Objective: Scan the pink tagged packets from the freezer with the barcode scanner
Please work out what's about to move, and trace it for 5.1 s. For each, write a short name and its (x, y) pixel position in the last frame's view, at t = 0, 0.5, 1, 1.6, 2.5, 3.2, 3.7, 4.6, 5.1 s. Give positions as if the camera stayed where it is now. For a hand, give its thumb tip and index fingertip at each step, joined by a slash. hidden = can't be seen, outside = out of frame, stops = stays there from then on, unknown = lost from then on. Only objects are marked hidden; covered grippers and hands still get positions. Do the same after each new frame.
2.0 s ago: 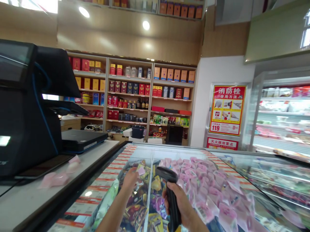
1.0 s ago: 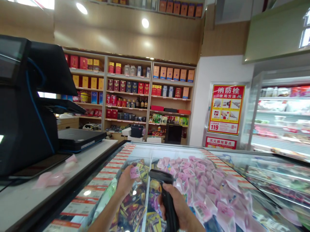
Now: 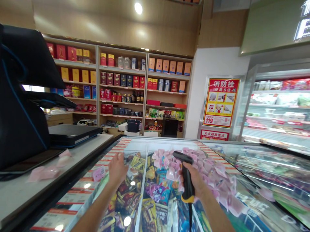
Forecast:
black and yellow barcode scanner: (186, 174) (183, 175) (171, 186) (184, 174) (195, 175) (174, 189) (186, 181) (204, 187) (179, 193)
pink tagged packet: hidden (158, 156) (137, 164) (114, 165) (90, 170) stops
pink tagged packet: hidden hidden hidden hidden (165, 149) (147, 166) (119, 167) (106, 175) (106, 175)
pink tagged packet: hidden hidden hidden hidden hidden hidden hidden (173, 171) (147, 163)
left hand: (124, 165)/(122, 154) (157, 165)/(159, 161) (137, 167)/(137, 160) (116, 166)/(112, 158) (158, 153)/(156, 151) (142, 158)/(144, 159) (120, 159)/(118, 158) (174, 168)/(171, 165) (143, 159)/(145, 159)
right hand: (184, 163)/(181, 167) (182, 163)/(178, 169) (168, 171)/(164, 184) (182, 163)/(180, 168) (192, 163)/(189, 167) (171, 174)/(166, 182) (183, 168)/(181, 174) (200, 172)/(198, 178) (175, 176)/(169, 178)

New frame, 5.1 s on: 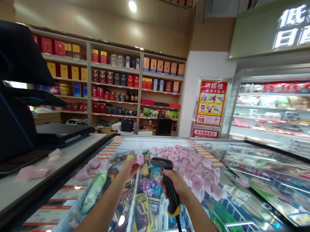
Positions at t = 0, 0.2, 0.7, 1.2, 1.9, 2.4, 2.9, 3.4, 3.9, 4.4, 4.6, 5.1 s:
black and yellow barcode scanner: (169, 184) (165, 184) (175, 176) (191, 176) (199, 180) (171, 191) (169, 183) (187, 175) (191, 176) (182, 180) (171, 185) (165, 186)
pink tagged packet: (140, 159) (137, 161) (111, 164) (101, 166) stops
pink tagged packet: hidden hidden hidden hidden (175, 180) (143, 170) (130, 165) (108, 163) (104, 165) stops
pink tagged packet: hidden hidden hidden hidden hidden hidden hidden hidden (158, 170) (149, 164) (142, 165) (138, 164)
left hand: (137, 156)/(139, 157) (134, 158)/(136, 158) (111, 163)/(111, 158) (125, 163)/(126, 155) (172, 187)/(172, 176) (144, 170)/(143, 165) (130, 168)/(130, 162) (106, 167)/(107, 161) (153, 167)/(147, 163) (150, 165)/(148, 164) (143, 164)/(141, 165) (137, 169)/(135, 159)
right hand: (165, 169)/(160, 172) (161, 169)/(157, 172) (172, 164)/(170, 169) (188, 165)/(186, 170) (195, 168)/(194, 173) (167, 176)/(164, 181) (166, 170)/(162, 175) (184, 164)/(182, 169) (188, 165)/(187, 170) (180, 168)/(176, 173) (168, 171)/(164, 177) (162, 173)/(159, 179)

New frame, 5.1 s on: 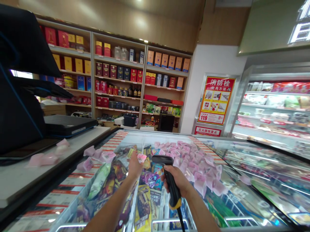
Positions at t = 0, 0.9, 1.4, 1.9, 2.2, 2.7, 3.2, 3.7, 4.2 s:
black and yellow barcode scanner: (169, 179) (178, 172) (191, 172) (196, 176) (196, 177) (175, 184) (177, 177) (187, 173) (194, 172)
pink tagged packet: (141, 157) (118, 156) (107, 156) (107, 156) (107, 156) (107, 156) (107, 156) hidden hidden
pink tagged packet: hidden hidden hidden (169, 159) (171, 159) (151, 159) (124, 157) (115, 158) (105, 159)
left hand: (140, 162)/(138, 152) (116, 160)/(116, 154) (127, 157)/(125, 148) (170, 162)/(163, 157) (168, 165)/(166, 160) (150, 161)/(147, 151) (122, 159)/(123, 154) (123, 157)/(123, 149) (162, 159)/(159, 150)
right hand: (165, 166)/(162, 172) (175, 160)/(172, 165) (188, 162)/(187, 166) (192, 164)/(190, 169) (192, 165)/(190, 170) (171, 170)/(168, 176) (173, 164)/(171, 170) (184, 162)/(183, 167) (191, 161)/(189, 166)

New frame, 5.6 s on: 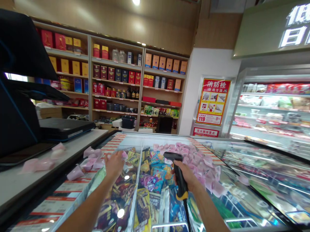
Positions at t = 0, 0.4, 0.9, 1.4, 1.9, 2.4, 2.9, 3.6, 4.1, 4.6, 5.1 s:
black and yellow barcode scanner: (178, 173) (180, 168) (183, 163) (182, 165) (170, 172) (169, 171) (180, 170) (196, 173) (185, 178) (181, 175) (190, 170)
pink tagged packet: (124, 155) (120, 155) (114, 155) (114, 155) (114, 155) (114, 155) hidden hidden hidden hidden hidden
pink tagged packet: hidden hidden (155, 147) (155, 147) (144, 152) (133, 159) (112, 158) (119, 158) stops
pink tagged packet: hidden hidden hidden hidden hidden hidden hidden (167, 159) (151, 158) (134, 157) (127, 158)
left hand: (122, 159)/(124, 152) (123, 157)/(122, 149) (155, 150)/(151, 147) (153, 150)/(151, 148) (142, 155)/(142, 154) (129, 164)/(131, 160) (111, 162)/(110, 158) (167, 158)/(165, 154) unknown
right hand: (175, 161)/(173, 167) (177, 157)/(176, 162) (181, 153)/(180, 158) (179, 154)/(178, 158) (170, 158)/(165, 166) (168, 157)/(163, 164) (178, 159)/(175, 164) (194, 161)/(191, 167) (183, 166)/(179, 171) (178, 162)/(175, 168) (188, 159)/(186, 164)

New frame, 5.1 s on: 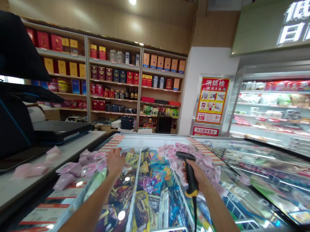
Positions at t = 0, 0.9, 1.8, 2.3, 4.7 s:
black and yellow barcode scanner: (189, 171) (186, 173) (172, 175) (188, 171) (184, 170)
pink tagged packet: (125, 160) (110, 162) (110, 162) hidden hidden
pink tagged packet: hidden (156, 155) (124, 158) hidden hidden
left hand: (122, 155)/(122, 150) (156, 157)/(155, 154) (121, 163)/(121, 160) (123, 158)/(118, 148) (125, 153)/(121, 152)
right hand: (187, 160)/(185, 165) (185, 161)/(181, 166) (170, 162)/(167, 169) (186, 160)/(183, 165) (181, 159)/(179, 164)

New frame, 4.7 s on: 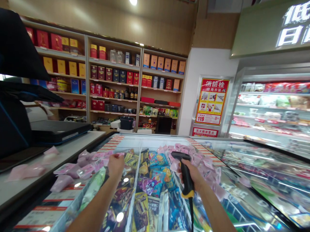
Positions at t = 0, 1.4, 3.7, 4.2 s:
black and yellow barcode scanner: (185, 171) (173, 176) (179, 181) (166, 183)
pink tagged packet: hidden (147, 156) (118, 161) (118, 161)
pink tagged packet: hidden hidden (151, 158) (139, 161)
left hand: (124, 154)/(121, 153) (147, 158)/(145, 156) (148, 155)/(148, 157) (135, 157)/(137, 159)
right hand: (182, 160)/(180, 166) (171, 163)/(167, 170) (175, 167)/(171, 172) (163, 169)/(159, 176)

